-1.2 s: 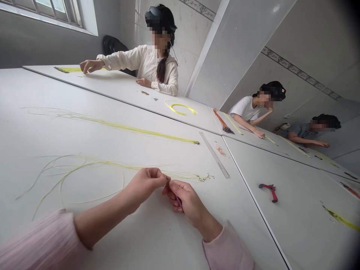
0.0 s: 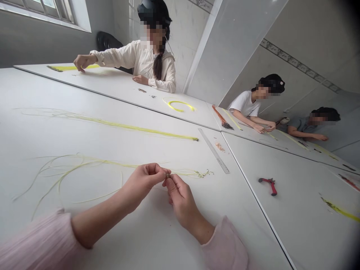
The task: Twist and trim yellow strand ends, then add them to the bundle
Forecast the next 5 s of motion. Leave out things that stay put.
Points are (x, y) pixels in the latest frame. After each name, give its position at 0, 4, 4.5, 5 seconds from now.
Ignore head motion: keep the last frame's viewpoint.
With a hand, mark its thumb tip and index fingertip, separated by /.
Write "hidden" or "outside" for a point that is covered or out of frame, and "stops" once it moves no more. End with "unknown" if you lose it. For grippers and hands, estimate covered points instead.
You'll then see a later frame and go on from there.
purple-handled thread snips: (170, 182) (217, 164) (213, 165) (226, 162)
right hand: (169, 179)/(164, 188) (214, 169)/(214, 170) (209, 169)/(210, 168) (222, 164)/(223, 165)

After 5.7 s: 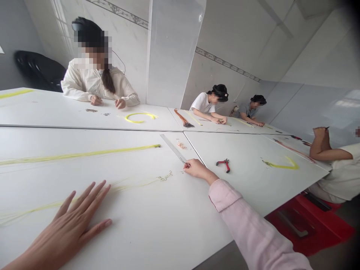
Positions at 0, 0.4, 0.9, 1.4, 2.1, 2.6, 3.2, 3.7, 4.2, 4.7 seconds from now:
purple-handled thread snips: (186, 164) (182, 167) (215, 151) (278, 110) (125, 172) (128, 177) (134, 181) (135, 182) (135, 183) (139, 178)
single yellow strand with hook: (183, 172) (182, 173) (214, 157) (268, 119) (124, 189) (119, 188) (122, 188) (120, 189) (119, 191) (121, 188)
left hand: (105, 222)/(108, 189) (106, 221)/(107, 189) (106, 222)/(108, 189) (107, 224)/(108, 188) (111, 182)/(126, 173) (117, 186)/(117, 196) (119, 186)/(123, 192) (119, 188)/(120, 199) (120, 188)/(119, 200) (118, 187)/(116, 199)
right hand: (187, 170)/(185, 171) (181, 172)/(184, 174) (213, 154)/(216, 155) (273, 115)/(274, 117) (131, 184)/(133, 186) (128, 184)/(132, 186) (119, 190)/(127, 193) (123, 188)/(126, 193) (122, 189)/(125, 193) (128, 182)/(131, 189)

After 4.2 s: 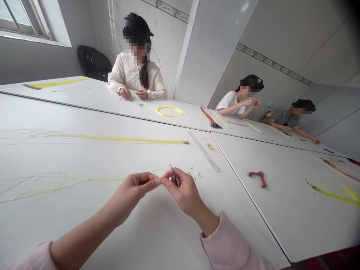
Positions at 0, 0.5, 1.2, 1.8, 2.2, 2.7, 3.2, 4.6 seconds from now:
purple-handled thread snips: (175, 176) (178, 172) (169, 177) (172, 177) (175, 174) (176, 175) (163, 196) (163, 198)
left hand: (162, 178)/(159, 190) (161, 177)/(156, 188) (159, 177)/(158, 186) (161, 180)/(159, 191) (159, 180)/(157, 190) (158, 178)/(154, 188) (157, 180)/(152, 188) (156, 182)/(149, 190)
right hand: (164, 180)/(165, 184) (168, 174)/(170, 182) (157, 182)/(162, 190) (164, 180)/(168, 186) (167, 177)/(165, 180) (166, 176)/(168, 183) (161, 180)/(154, 191) (159, 182)/(154, 195)

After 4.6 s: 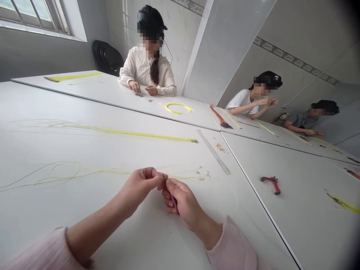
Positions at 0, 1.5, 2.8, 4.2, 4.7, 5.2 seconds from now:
purple-handled thread snips: (172, 197) (179, 177) (170, 194) (170, 199) stops
left hand: (165, 179)/(158, 187) (168, 178)/(171, 184) (165, 177)/(157, 187) stops
right hand: (168, 179)/(163, 192) (172, 178)/(173, 185) (168, 178)/(161, 192) (166, 180)/(162, 194) stops

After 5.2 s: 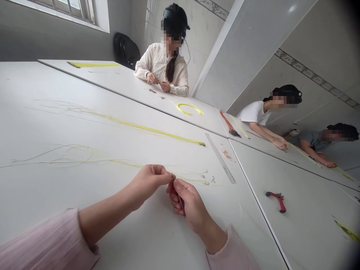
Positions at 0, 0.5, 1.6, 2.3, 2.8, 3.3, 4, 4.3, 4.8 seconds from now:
purple-handled thread snips: (179, 197) (180, 197) (181, 197) (181, 196) (187, 189) (191, 179) (183, 180) (181, 192) (180, 196)
left hand: (174, 178)/(167, 186) (173, 179)/(168, 185) (176, 180)/(169, 185) (175, 181)/(168, 184) (178, 176)/(174, 182) (180, 178)/(179, 185) (180, 175)/(177, 184) (175, 171)/(170, 182) (173, 178)/(167, 183)
right hand: (176, 179)/(171, 194) (176, 180)/(171, 194) (176, 181)/(172, 195) (176, 181)/(172, 195) (183, 177)/(177, 185) (181, 178)/(183, 186) (172, 180)/(174, 186) (180, 178)/(173, 182) (177, 179)/(171, 186)

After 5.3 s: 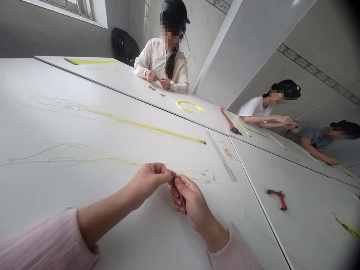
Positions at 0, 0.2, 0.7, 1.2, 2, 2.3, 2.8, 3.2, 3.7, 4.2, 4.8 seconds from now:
purple-handled thread snips: (181, 194) (180, 194) (181, 194) (182, 193) (183, 194) (182, 193) (190, 176) (189, 178) (181, 191) (179, 194) (179, 194)
left hand: (175, 177)/(167, 182) (176, 178)/(168, 182) (176, 179)/(168, 182) (176, 179)/(168, 183) (174, 180)/(169, 183) (175, 180)/(169, 184) (180, 177)/(179, 183) (179, 176)/(179, 182) (177, 173)/(172, 180) (175, 176)/(170, 183) (174, 177)/(170, 184)
right hand: (176, 178)/(171, 184) (176, 179)/(170, 184) (176, 179)/(172, 185) (177, 179)/(173, 187) (177, 180)/(173, 188) (176, 180)/(174, 189) (179, 178)/(177, 180) (182, 177)/(182, 185) (181, 176)/(169, 183) (178, 177)/(170, 188) (177, 177)/(170, 189)

